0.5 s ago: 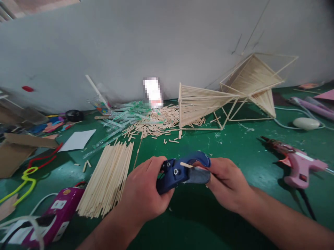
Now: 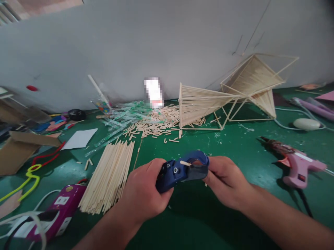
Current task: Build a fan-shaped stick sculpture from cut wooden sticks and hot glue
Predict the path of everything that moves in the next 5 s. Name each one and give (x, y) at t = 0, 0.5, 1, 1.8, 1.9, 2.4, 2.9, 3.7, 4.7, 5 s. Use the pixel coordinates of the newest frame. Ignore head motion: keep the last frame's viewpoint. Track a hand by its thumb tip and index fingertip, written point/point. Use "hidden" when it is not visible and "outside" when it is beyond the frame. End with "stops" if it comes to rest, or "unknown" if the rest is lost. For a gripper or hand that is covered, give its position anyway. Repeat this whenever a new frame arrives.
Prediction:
wooden stick: (191, 165) (198, 176) (198, 175) (196, 171) (197, 166) (215, 159) (207, 167) (208, 169) stops
left hand: (167, 182)/(168, 169) (166, 182)/(169, 165) (166, 185)/(168, 172) (167, 181)/(172, 150) (165, 176)/(168, 146) (175, 182)/(173, 155) (184, 184)/(177, 156) (174, 172)/(166, 186) (149, 146)/(153, 144) (133, 154)/(127, 160)
right hand: (195, 174)/(204, 186) (197, 176)/(207, 195) (196, 173)/(203, 193) (192, 173)/(200, 189) (194, 168)/(197, 181) (197, 159)/(198, 162) (187, 166)/(190, 173) (182, 169)/(189, 177) (184, 180)/(189, 185) (187, 174)/(188, 177)

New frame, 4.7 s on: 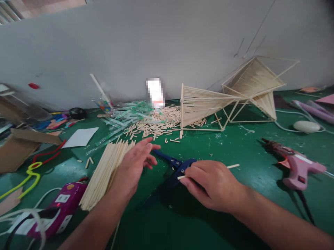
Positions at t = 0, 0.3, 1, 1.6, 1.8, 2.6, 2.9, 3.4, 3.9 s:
wooden stick: (210, 172) (210, 169) (208, 165) (201, 180) (197, 178) (183, 176) (186, 176) (183, 177) (183, 177)
wooden stick: hidden hidden hidden (148, 162) (170, 175) (177, 173) (180, 174) stops
left hand: (151, 145)/(154, 143) (134, 153)/(128, 159) (132, 158)/(131, 158) (152, 164)/(154, 157) (171, 182)/(180, 167) (177, 184)/(185, 178) (179, 183)/(186, 179) (179, 185)/(186, 181) (179, 185)/(187, 183)
right hand: (185, 179)/(190, 184) (188, 173)/(189, 177) (209, 169)/(196, 163) (200, 179)/(191, 176) (196, 183)/(188, 179) (184, 190)/(181, 191) (184, 190)/(179, 189) (184, 192)/(181, 192) (186, 194)/(182, 195)

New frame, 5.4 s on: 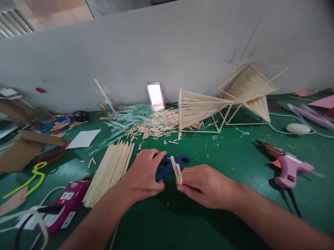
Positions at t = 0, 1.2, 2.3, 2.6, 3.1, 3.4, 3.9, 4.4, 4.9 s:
blue pipe cutter: (165, 169) (157, 157) (154, 172) (153, 172) (148, 156) (153, 147) (164, 160) (171, 166) (169, 172)
wooden stick: (180, 176) (179, 176) (179, 180) (178, 180) (191, 164) (199, 142) (186, 147) stops
wooden stick: (176, 172) (176, 170) (177, 171) (176, 170) (175, 166) (194, 158) (190, 165) (186, 161) (187, 168)
left hand: (160, 178)/(167, 154) (146, 162)/(160, 139) (141, 185)/(136, 170) (137, 185)/(128, 189) (137, 168)/(130, 170) (157, 156)/(154, 164) (160, 169)/(159, 163) (167, 175)/(165, 167) (162, 177)/(161, 166)
right hand: (181, 189)/(182, 192) (181, 189)/(186, 195) (181, 188)/(183, 194) (181, 188)/(183, 196) (187, 172)/(186, 180) (198, 147)/(204, 154) (189, 160)/(183, 157) (189, 166)/(190, 176) (188, 169)/(194, 184)

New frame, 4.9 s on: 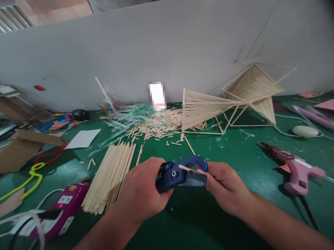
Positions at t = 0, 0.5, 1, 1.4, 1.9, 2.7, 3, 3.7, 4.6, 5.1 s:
blue pipe cutter: (173, 176) (173, 176) (173, 175) (172, 177) (176, 170) (175, 174) (175, 170) (176, 174) stops
wooden stick: (194, 172) (191, 170) (193, 170) (195, 176) (193, 164) (194, 170) stops
left hand: (166, 182)/(165, 169) (167, 181)/(166, 169) (167, 178)/(166, 164) (166, 182)/(167, 169) (172, 176)/(170, 165) (169, 181)/(170, 171) (171, 180)/(169, 174) (169, 178)/(171, 166) (170, 181)/(171, 168) (170, 183)/(170, 175)
right hand: (195, 175)/(202, 190) (195, 176)/(196, 188) (195, 173)/(198, 189) (195, 173)/(202, 193) (199, 170)/(200, 182) (197, 170)/(206, 191) (194, 168)/(197, 184) (195, 174)/(201, 191) (199, 174)/(205, 193) (200, 172)/(206, 192)

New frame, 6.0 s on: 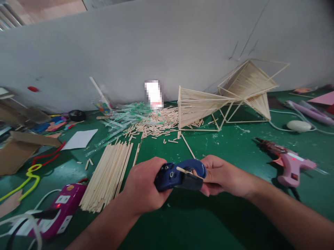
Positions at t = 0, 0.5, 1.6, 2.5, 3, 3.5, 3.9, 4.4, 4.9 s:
blue pipe cutter: (171, 177) (169, 167) (164, 154) stops
wooden stick: (193, 175) (192, 164) (202, 169) (203, 167) (209, 167) (196, 160) (198, 157) (207, 147) (193, 152)
left hand: (168, 182)/(168, 170) (166, 172)/(167, 155) (170, 162)/(165, 144) (175, 168)/(166, 174) (170, 163)/(162, 174) (153, 148)/(133, 127) (160, 155)/(158, 157) (163, 159)/(163, 159) (165, 164)/(167, 164)
right hand: (196, 173)/(207, 197) (187, 166)/(191, 173) (185, 167)/(189, 174) (185, 167)/(187, 173) (186, 165)/(191, 173) (190, 156)/(191, 160) (195, 153)/(195, 155) (205, 140)/(205, 141) (197, 156)/(201, 162)

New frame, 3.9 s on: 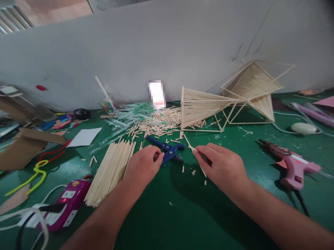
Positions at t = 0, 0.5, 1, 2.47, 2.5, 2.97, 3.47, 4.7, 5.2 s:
wooden stick: (195, 153) (195, 153) (195, 153) (168, 168) (168, 168) (178, 173) (204, 154) (202, 160) (202, 160)
wooden stick: (200, 157) (210, 146) (196, 152) (172, 168) (172, 168) (181, 171) (207, 154) (205, 159) (205, 159)
left hand: (162, 154)/(161, 156) (166, 158)/(166, 158) (167, 163)/(169, 162) (175, 171)/(182, 173) (176, 172)/(182, 174) (184, 174)/(193, 168) (140, 149)/(135, 157) unknown
right hand: (198, 153)/(198, 154) (208, 140)/(208, 141) (200, 156)/(203, 162) (183, 183)/(178, 183) (183, 183)/(177, 183) (184, 181)/(176, 182) (204, 154)/(207, 162) (194, 149)/(192, 147) (188, 130)/(189, 125)

